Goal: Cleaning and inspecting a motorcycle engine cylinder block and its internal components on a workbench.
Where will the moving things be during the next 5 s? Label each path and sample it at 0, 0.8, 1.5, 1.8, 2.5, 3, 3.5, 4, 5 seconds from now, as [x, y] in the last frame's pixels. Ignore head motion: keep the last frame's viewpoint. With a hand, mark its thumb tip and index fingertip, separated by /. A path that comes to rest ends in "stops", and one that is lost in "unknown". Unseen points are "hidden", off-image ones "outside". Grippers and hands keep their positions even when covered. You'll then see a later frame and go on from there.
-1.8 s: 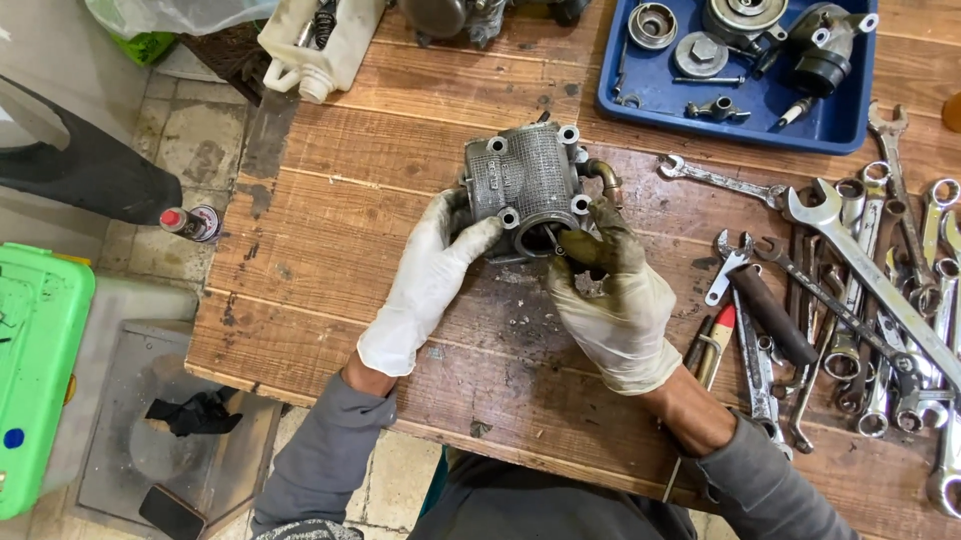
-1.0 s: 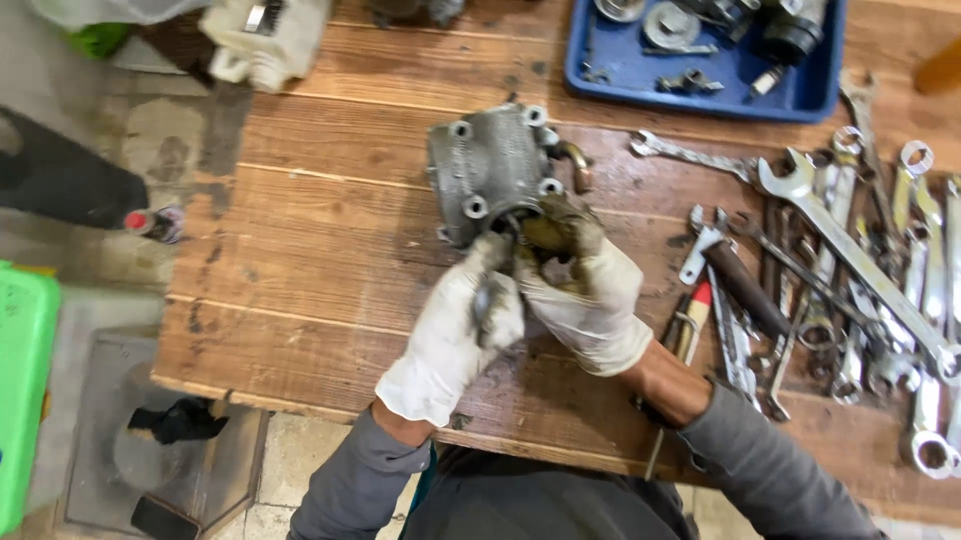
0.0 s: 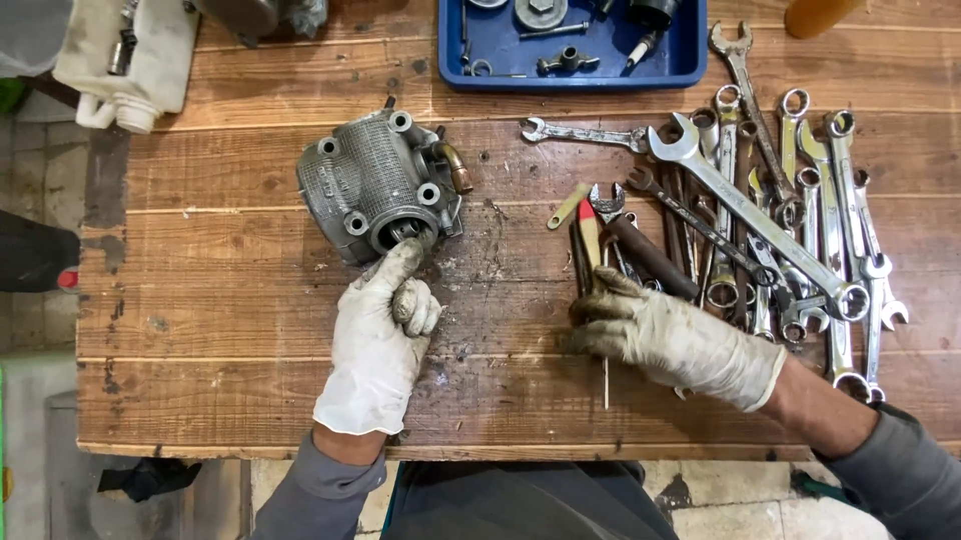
red-tipped wooden paintbrush: [592, 247] [600, 210] stops
long steel hex key: [605, 337] [618, 273] stops
dark steel rod: [580, 270] [586, 234] stops
rusty tubular socket wrench: [652, 258] [673, 230] stops
left hand: [410, 248]/[403, 275] [410, 238]/[401, 273] [318, 284]/[346, 275] [313, 242]/[341, 251] [296, 225]/[321, 227] [390, 280]/[388, 244] [409, 274]/[423, 258] [392, 281]/[406, 267] [405, 315]/[404, 304]
right hand: [612, 338]/[571, 342] [423, 260]/[415, 176] [409, 259]/[410, 219] [399, 251]/[414, 209] [402, 249]/[408, 242] [411, 250]/[415, 242] [411, 248]/[415, 239] [401, 234]/[404, 231] [401, 234]/[398, 234]

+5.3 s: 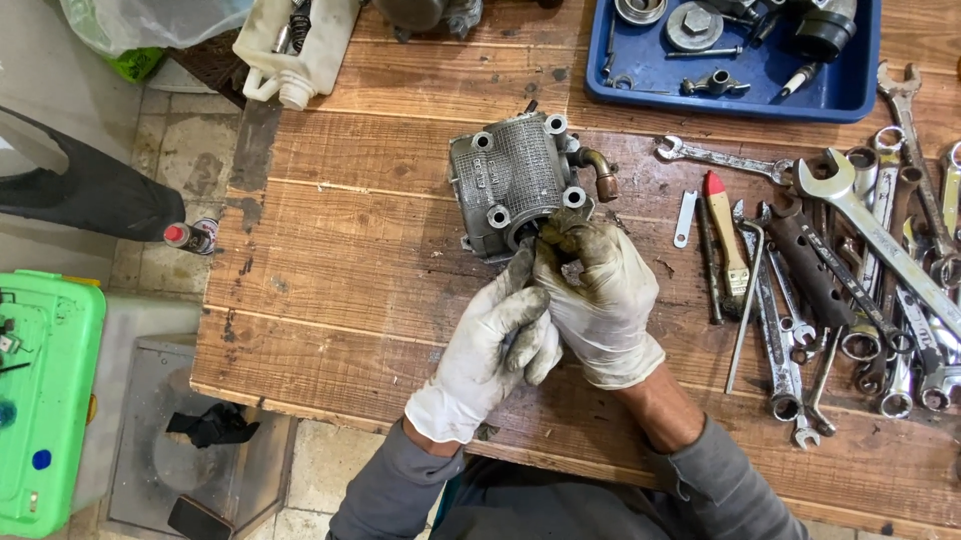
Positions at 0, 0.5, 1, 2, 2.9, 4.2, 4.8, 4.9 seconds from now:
grey metal cylinder head: [514, 185] [514, 185] [514, 185] [514, 185] [499, 187] [522, 197] [553, 191] [560, 196]
small metal rocker arm: hidden hidden [538, 244] hidden hidden [675, 213] [639, 242] [632, 237]
left hand: [543, 301]/[546, 260] [544, 308]/[541, 262] [540, 304]/[533, 263] [539, 302]/[545, 271] [505, 315]/[482, 269] [453, 337]/[431, 264] [533, 247]/[539, 167] [544, 247]/[545, 163]
right hand: [549, 235]/[554, 240] [547, 243]/[553, 244] [545, 248]/[557, 234] [540, 249]/[567, 222] [552, 250]/[545, 227] [712, 224]/[724, 200] [668, 225]/[686, 210] [660, 231]/[687, 209]

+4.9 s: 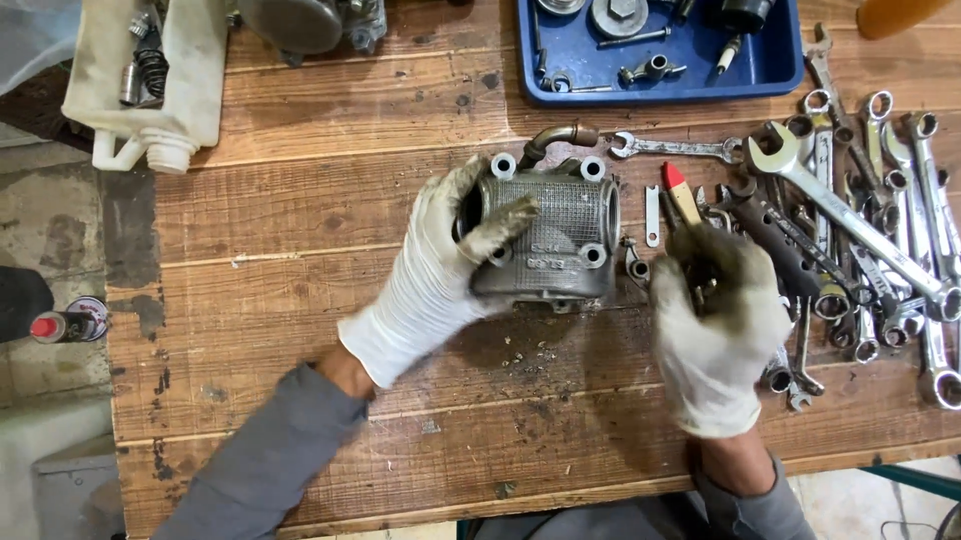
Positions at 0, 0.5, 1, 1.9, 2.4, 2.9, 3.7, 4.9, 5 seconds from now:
grey metal cylinder head: [544, 233] [573, 242] [576, 245] [579, 246] [578, 246] [577, 246] [576, 252] [493, 205] [492, 205]
short steel camshaft: hidden hidden hidden hidden hidden [606, 304] [595, 322] [603, 35] [602, 37]
left hand: [529, 283]/[526, 204] [569, 329]/[558, 237] [579, 328]/[564, 251] [581, 326]/[562, 249] [574, 321]/[561, 251] [576, 319]/[560, 245] [559, 314]/[565, 243] [420, 213]/[435, 148] [424, 209]/[436, 146]
right hand: [665, 255]/[694, 230] [608, 304]/[626, 297] [606, 297]/[632, 286] [607, 292]/[635, 282] [592, 290]/[641, 280] [618, 310]/[657, 299] [641, 333]/[646, 320] [617, 50]/[623, 11] [613, 49]/[621, 19]

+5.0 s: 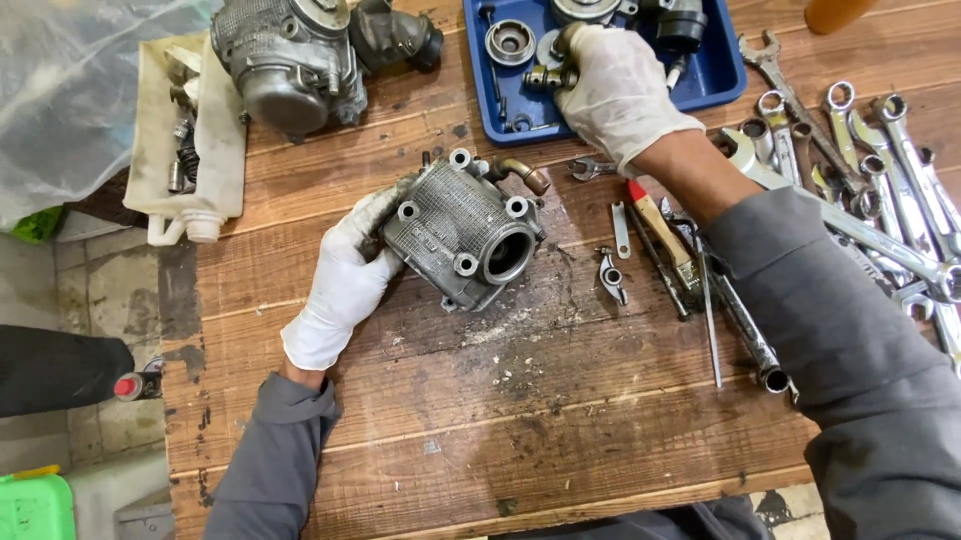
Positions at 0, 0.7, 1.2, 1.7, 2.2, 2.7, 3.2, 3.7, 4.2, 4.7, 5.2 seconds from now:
small metal rocker arm: [611, 276] [611, 276] [607, 264] [592, 326] [549, 337] [547, 309] [541, 302] [537, 305] [550, 305] [560, 307] [566, 307]
left hand: [405, 244]/[406, 190] [412, 244]/[396, 187] [417, 240]/[399, 179] [464, 337]/[456, 300] [546, 372]/[550, 334] [551, 333]/[547, 295] [539, 321]/[544, 292] [548, 330]/[548, 292] [556, 323]/[540, 291] [572, 322]/[556, 288] [561, 319]/[549, 289]
right hand: [559, 86]/[561, 60] [612, 307]/[628, 261] [612, 282]/[625, 262] [601, 333]/[605, 296] [589, 337]/[578, 279] [582, 359]/[618, 283] [598, 338]/[624, 279] [561, 350]/[586, 300] [580, 330]/[604, 314] [592, 330]/[610, 317] [584, 335]/[600, 288]

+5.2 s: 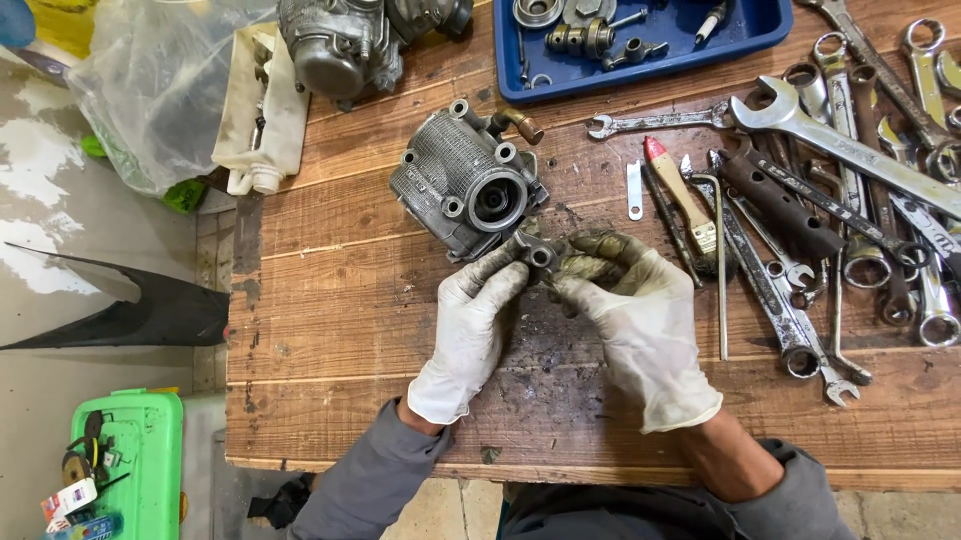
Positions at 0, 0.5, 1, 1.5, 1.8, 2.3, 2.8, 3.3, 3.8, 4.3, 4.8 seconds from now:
grey metal cylinder head: [464, 180] [464, 180] [468, 175] [445, 164] [447, 170] [460, 178] [469, 195] [487, 213] stops
small metal rocker arm: [539, 255] [554, 255] [558, 251] [548, 248] [545, 252] [553, 252] [530, 239] [533, 248] [533, 252] stops
left hand: [534, 266]/[528, 238] [473, 259]/[411, 229] [480, 225]/[382, 135] [416, 171]/[341, 106] [425, 186]/[343, 107] [459, 219]/[363, 129] [477, 250]/[378, 151] [493, 274]/[395, 176] [498, 279]/[400, 178] [501, 279]/[404, 180] [494, 293]/[407, 178]
right hand: [550, 281]/[577, 239] [566, 278]/[596, 240] [568, 276]/[599, 234] [558, 273]/[597, 228] [553, 279]/[591, 238] [558, 275]/[598, 236] [540, 262]/[574, 224] [547, 272]/[574, 232] [552, 272]/[574, 245] [544, 264]/[551, 244] [544, 268]/[543, 263]

